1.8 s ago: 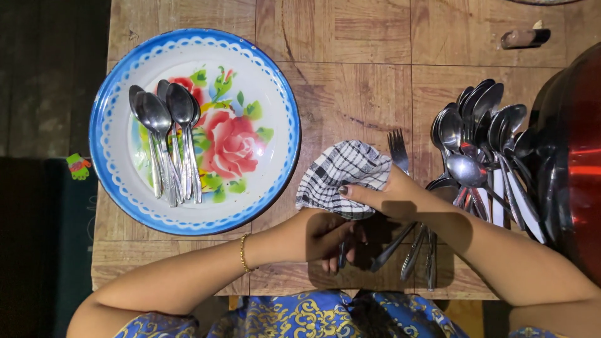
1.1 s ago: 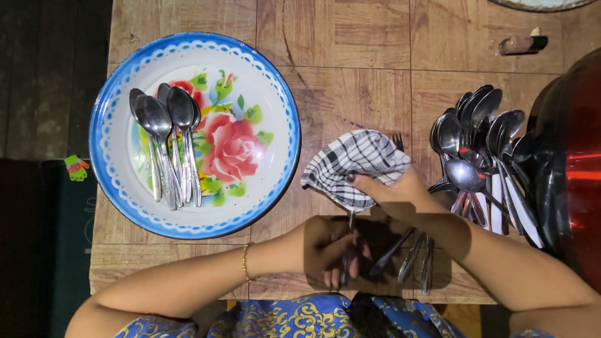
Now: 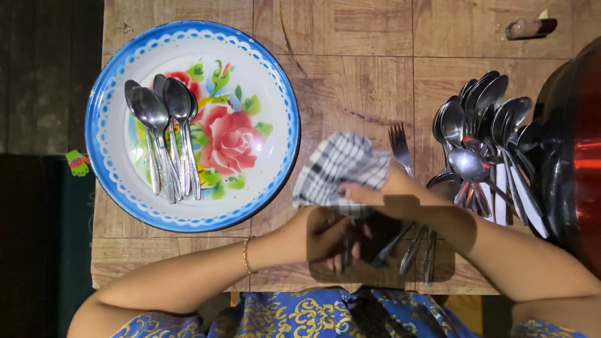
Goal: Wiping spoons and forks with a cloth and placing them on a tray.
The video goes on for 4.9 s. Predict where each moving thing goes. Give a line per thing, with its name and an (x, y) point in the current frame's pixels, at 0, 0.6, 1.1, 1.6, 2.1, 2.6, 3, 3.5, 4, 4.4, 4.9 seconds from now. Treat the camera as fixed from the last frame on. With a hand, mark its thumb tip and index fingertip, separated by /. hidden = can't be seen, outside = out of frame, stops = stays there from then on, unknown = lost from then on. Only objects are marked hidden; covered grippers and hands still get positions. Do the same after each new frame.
black and white checkered cloth: (340, 169) (346, 173) (345, 168) (352, 160) (343, 171) (343, 171) (340, 177) (340, 176) (339, 177) (351, 164) (353, 158)
left hand: (355, 218)/(356, 249) (359, 228)/(348, 253) (357, 225)/(350, 251) (360, 230)/(353, 243) (358, 232)/(347, 249) (357, 233)/(344, 251) (356, 234)/(341, 254) (352, 233)/(337, 254) (352, 231)/(346, 256) (358, 240)/(349, 260) (352, 223)/(345, 240)
right hand: (349, 192)/(341, 166) (347, 190)/(340, 168) (340, 185)/(340, 156) (353, 181)/(348, 151) (342, 190)/(336, 160) (346, 190)/(339, 165) (341, 202)/(337, 172) (346, 202)/(336, 174) (346, 200)/(338, 185) (354, 187)/(344, 168) (352, 181)/(345, 154)

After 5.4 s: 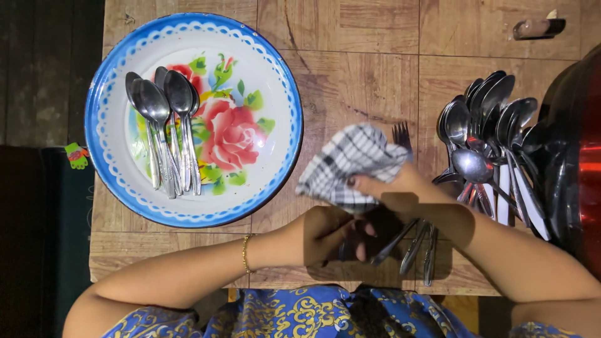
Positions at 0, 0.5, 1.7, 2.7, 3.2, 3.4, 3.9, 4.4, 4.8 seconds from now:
black and white checkered cloth: (351, 161) (360, 149) (346, 169) (343, 173) (346, 164) (353, 162) (343, 173) (352, 159) (361, 148)
metal spoon: (348, 225) (354, 210) (354, 225) (352, 229) (353, 226) (356, 221) (352, 229) (351, 218) (353, 212)
left hand: (360, 219)/(361, 244) (359, 227)/(365, 240) (353, 226)/(361, 237) (350, 223)/(340, 248) (354, 231)/(351, 245) (361, 245)/(357, 259) (346, 220)/(349, 246) (348, 218)/(346, 243) (358, 235)/(356, 250)
right hand: (348, 183)/(344, 155) (358, 177)/(355, 146) (352, 192)/(340, 171) (350, 200)/(340, 186) (352, 186)/(338, 169) (355, 182)/(345, 161) (338, 195)/(338, 162) (355, 186)/(342, 164) (360, 172)/(355, 153)

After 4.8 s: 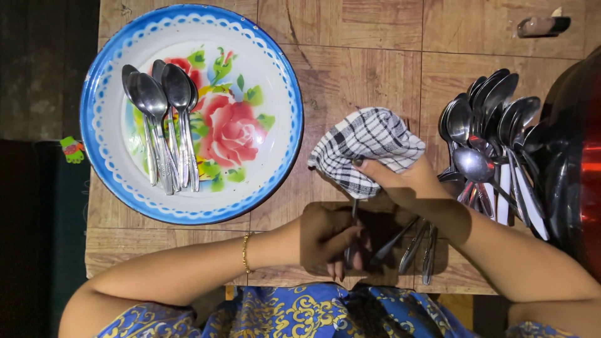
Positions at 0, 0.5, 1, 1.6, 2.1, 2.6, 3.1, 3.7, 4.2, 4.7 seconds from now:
black and white checkered cloth: (363, 146) (350, 163) (347, 168) (354, 154) stops
metal spoon: (355, 209) (354, 224) (355, 225) (356, 216) (353, 214) stops
left hand: (359, 233)/(357, 248) (359, 229)/(335, 247) (360, 235)/(346, 259) (361, 245)/(363, 258) (360, 235)/(356, 254) (360, 239)/(354, 251) (359, 237)/(348, 255) (358, 236)/(348, 252) (355, 239)/(358, 245) (355, 223)/(345, 239)
right hand: (362, 170)/(357, 150) (350, 185)/(338, 166) (357, 185)/(341, 176) (354, 174)/(344, 157) (354, 175)/(343, 153) (355, 178)/(344, 163) (359, 177)/(344, 160) (361, 176)/(347, 161) (357, 172)/(348, 160) (357, 176)/(348, 149)

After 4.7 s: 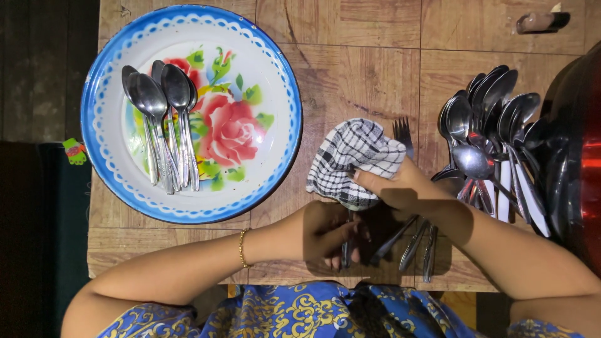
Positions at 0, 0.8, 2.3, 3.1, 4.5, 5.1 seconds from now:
black and white checkered cloth: (353, 159) (354, 158) (358, 161) (352, 158) (355, 158) (346, 169)
left hand: (355, 224)/(345, 239) (354, 225)/(344, 242) (357, 235)/(343, 247) (358, 242)/(341, 249) (353, 222)/(345, 235) (356, 227)/(348, 243)
right hand: (357, 176)/(348, 150) (345, 173)/(346, 149) (359, 182)/(352, 156) (351, 170)/(344, 146) (360, 176)/(353, 151) (342, 197)/(334, 158)

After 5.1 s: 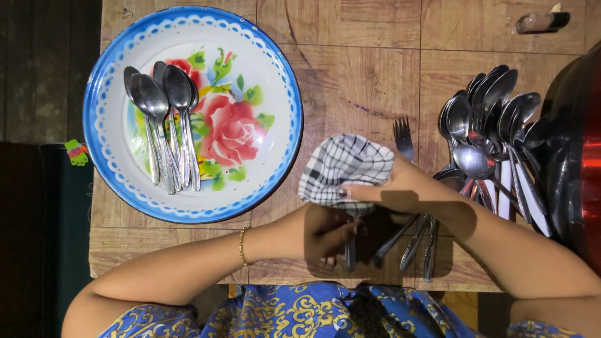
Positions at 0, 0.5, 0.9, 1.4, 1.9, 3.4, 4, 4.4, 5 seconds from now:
black and white checkered cloth: (345, 170) (348, 161) (353, 158) (346, 165) (348, 160) (364, 139) (356, 148) (358, 146) (352, 149)
metal spoon: (350, 223) (347, 218) (350, 218) (343, 223) (343, 220) (352, 203) (349, 208) stops
left hand: (354, 228)/(346, 244) (349, 219)/(340, 239) (350, 222)/(345, 232) (345, 226)/(342, 249) (345, 217)/(348, 231) (351, 243)/(342, 261) (346, 244)/(336, 262) (343, 249)/(336, 268) (346, 242)/(338, 254)
right hand: (341, 198)/(332, 159) (342, 188)/(337, 150) (355, 191)/(342, 161) (349, 190)/(337, 177) (352, 197)/(341, 173) (360, 165)/(355, 142) (356, 176)/(348, 150) (357, 171)/(350, 147) (353, 176)/(343, 154)

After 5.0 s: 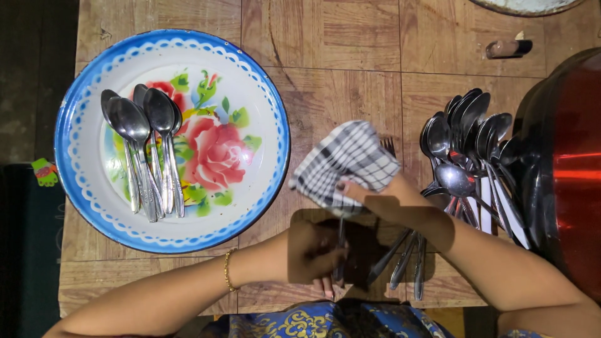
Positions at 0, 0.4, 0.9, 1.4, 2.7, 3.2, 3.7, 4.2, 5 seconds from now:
black and white checkered cloth: (344, 164) (355, 155) (354, 158) (357, 156) (350, 159) (351, 158) (334, 184) (340, 172) (339, 180)
metal spoon: (341, 225) (345, 219) (345, 220) (346, 220) (344, 223) (343, 221) (341, 239) (342, 231) (336, 202)
left hand: (341, 259)/(333, 271) (342, 264)/(332, 274) (341, 266)/(337, 272) (343, 268)/(335, 273) (340, 259)/(333, 269) (340, 269)/(328, 275) (343, 263)/(334, 272) (337, 269)/(328, 270) (343, 236)/(332, 248)
right hand: (346, 191)/(335, 169) (351, 176)/(347, 151) (351, 180)/(346, 155) (354, 178)/(348, 154) (351, 185)/(342, 164) (350, 179)/(346, 157) (341, 213)/(328, 191) (343, 193)/(333, 175) (335, 212)/(333, 180)

